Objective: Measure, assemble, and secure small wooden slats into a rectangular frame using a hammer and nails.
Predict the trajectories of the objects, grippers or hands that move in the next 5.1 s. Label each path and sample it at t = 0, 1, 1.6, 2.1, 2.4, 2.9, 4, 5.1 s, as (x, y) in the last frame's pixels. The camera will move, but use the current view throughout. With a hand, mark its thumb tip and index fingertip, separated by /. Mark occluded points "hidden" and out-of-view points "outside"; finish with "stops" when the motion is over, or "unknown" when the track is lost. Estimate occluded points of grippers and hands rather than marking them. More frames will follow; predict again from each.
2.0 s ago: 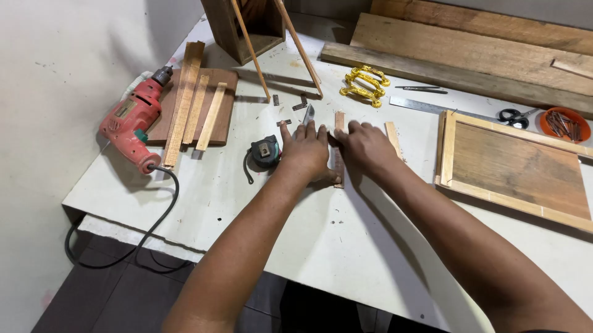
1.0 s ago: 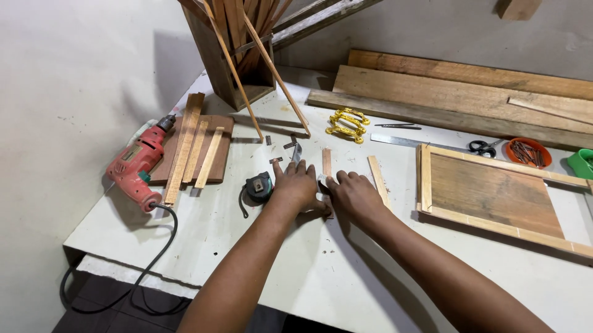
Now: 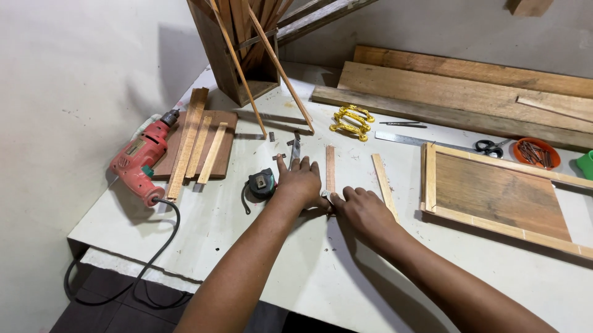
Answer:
pale wooden slat: (385, 188) (385, 188) (385, 188) (385, 188) (385, 188) (385, 188) (385, 188) (402, 187)
folded sandpaper: (328, 198) (329, 199) (325, 164) (326, 166) (326, 196) (326, 156) (333, 179) (389, 221)
left hand: (327, 210)/(312, 161) (328, 212)/(313, 162) (328, 214)/(314, 161) (326, 214)/(315, 160) (326, 211)/(315, 161) (330, 214)/(321, 156) (327, 175)/(333, 167) (391, 198)/(388, 182)
right hand: (342, 208)/(337, 197) (340, 207)/(337, 197) (336, 170)/(332, 163) (338, 176)/(335, 166) (333, 202)/(334, 190) (335, 161)/(334, 156) (338, 196)/(338, 190) (405, 229)/(399, 213)

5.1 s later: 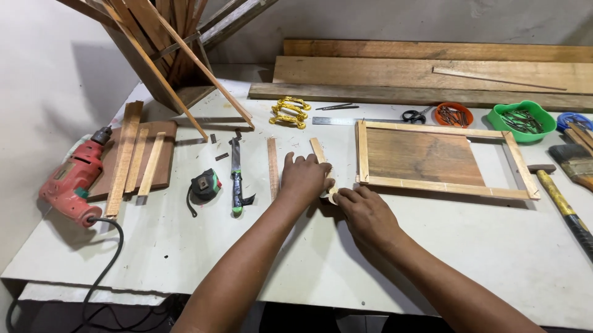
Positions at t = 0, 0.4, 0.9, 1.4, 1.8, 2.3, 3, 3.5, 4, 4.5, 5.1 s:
reddish-tan wooden slat: (273, 169) (273, 169) (269, 152) (271, 154) (321, 146) (404, 142) (417, 151) (398, 159) stops
pale wooden slat: (323, 168) (324, 174) (312, 166) (312, 166) (312, 166) (312, 166) (312, 166) (312, 166) (312, 166) (312, 166) (296, 159)
folded sandpaper: (330, 203) (332, 212) (336, 211) (339, 210) (339, 210) (339, 210) (339, 210) (339, 210) (339, 210) (339, 210) (312, 202)
left hand: (331, 182)/(327, 168) (331, 186)/(323, 168) (283, 179)/(267, 166) (274, 173)/(264, 162) (315, 157)/(311, 143) (404, 155)/(400, 147) (415, 161)/(411, 146) (394, 166)/(392, 152) (391, 165)/(390, 158) (376, 171)/(372, 162) (305, 186)/(309, 180)
right hand: (345, 209)/(338, 194) (343, 214)/(339, 200) (308, 203)/(298, 182) (292, 178)/(290, 172) (323, 162)/(321, 150) (408, 156)/(410, 142) (419, 164)/(419, 147) (399, 168)/(398, 154) (397, 167)/(394, 154) (382, 172)/(379, 159) (310, 199)/(316, 193)

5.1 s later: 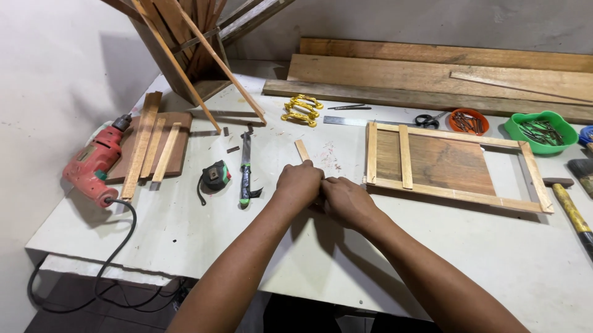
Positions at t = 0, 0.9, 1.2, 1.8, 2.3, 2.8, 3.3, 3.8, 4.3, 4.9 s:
pale wooden slat: (306, 159) (294, 147) (288, 164) stops
folded sandpaper: (319, 203) (311, 221) stops
black and green tape measure: (215, 176) (215, 176) (215, 176) (219, 176) (223, 175) (275, 159) (367, 142) (388, 135) (372, 136) (369, 139)
left hand: (313, 186)/(318, 181) (333, 173)/(341, 164) (322, 172)/(332, 161) (216, 173)/(221, 159) (224, 192)/(218, 165) (277, 174)/(284, 150) (389, 152)/(371, 146) (395, 135)/(388, 133) (371, 134)/(367, 137) (370, 136)/(363, 139)
right hand: (317, 199)/(324, 193) (345, 189)/(341, 173) (336, 192)/(332, 173) (231, 178)/(221, 165) (229, 189)/(234, 168) (282, 171)/(292, 158) (380, 141)/(378, 146) (410, 131)/(408, 138) (418, 139)/(419, 141) (416, 143)/(415, 140)

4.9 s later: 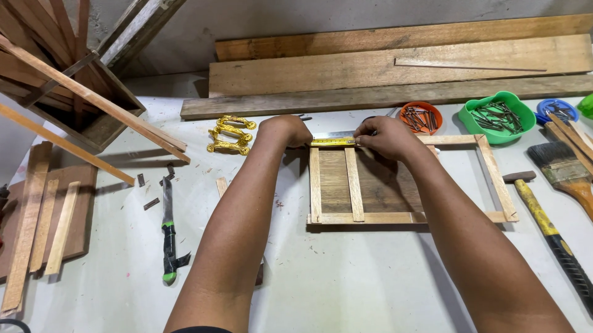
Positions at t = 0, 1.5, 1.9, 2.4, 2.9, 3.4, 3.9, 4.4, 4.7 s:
black and green tape measure: (305, 142) (283, 207) (286, 210) (272, 203) (255, 174) (234, 190) stops
left hand: (303, 141)/(297, 143) (286, 200)/(281, 203) (291, 206)/(289, 207) (279, 198)/(272, 203) (271, 184)/(254, 169) (290, 168)/(281, 153) (343, 178)/(339, 169) (350, 178)/(347, 166) (350, 179)/(346, 166)
right hand: (357, 140)/(357, 135) (354, 203)/(354, 197) (357, 206)/(359, 200) (349, 200)/(351, 191) (274, 179)/(271, 168) (334, 167)/(339, 159) (351, 179)/(352, 163) (357, 178)/(357, 164) (356, 180)/(357, 164)

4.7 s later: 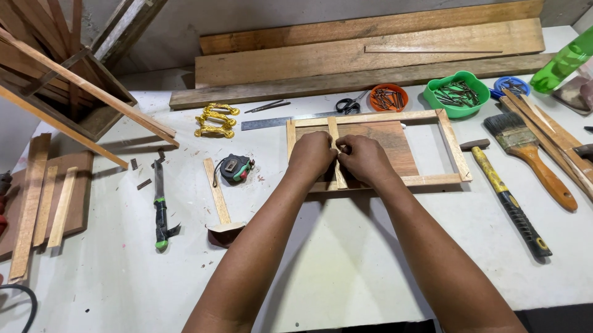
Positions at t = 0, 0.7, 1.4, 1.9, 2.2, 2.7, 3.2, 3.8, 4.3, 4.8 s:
reddish-tan wooden slat: (337, 153) (336, 153) (336, 154) (332, 128) stops
left hand: (334, 154)/(330, 144) (333, 155)/(329, 144) (333, 156)/(329, 141) (312, 150)/(306, 138) (296, 148)/(292, 138) (366, 141)/(364, 127) (479, 146)/(479, 136) (520, 98)/(520, 91) (504, 69)/(502, 73) (494, 76)/(494, 74)
right hand: (339, 154)/(339, 142) (338, 155)/(338, 142) (338, 156)/(337, 145) (316, 155)/(313, 141) (301, 153)/(298, 139) (371, 147)/(374, 132) (479, 152)/(486, 139) (525, 104)/(535, 92) (534, 75)/(533, 68) (518, 75)/(512, 75)

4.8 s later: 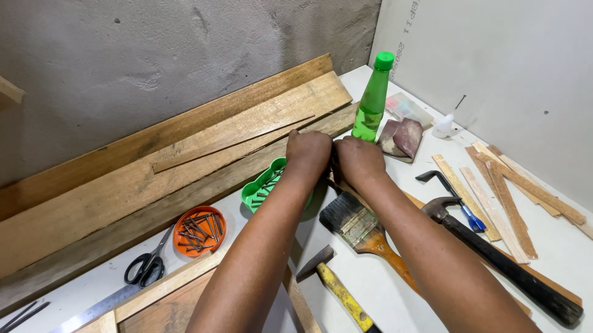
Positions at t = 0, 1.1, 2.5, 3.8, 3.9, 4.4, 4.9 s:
reddish-tan wooden slat: (109, 324) (109, 324) (109, 324) outside stops
small metal nail: hidden (336, 143) (104, 330) (125, 298) (123, 299) (114, 317) (111, 320)
left hand: (322, 157)/(322, 153) (332, 146)/(334, 141) outside/(106, 323) outside/(112, 320) outside/(113, 317) stops
right hand: (341, 156)/(336, 155) (341, 146)/(344, 145) outside/(116, 321) (125, 296)/(124, 289) (124, 297)/(125, 292) (115, 314)/(118, 306) (110, 321)/(115, 309)

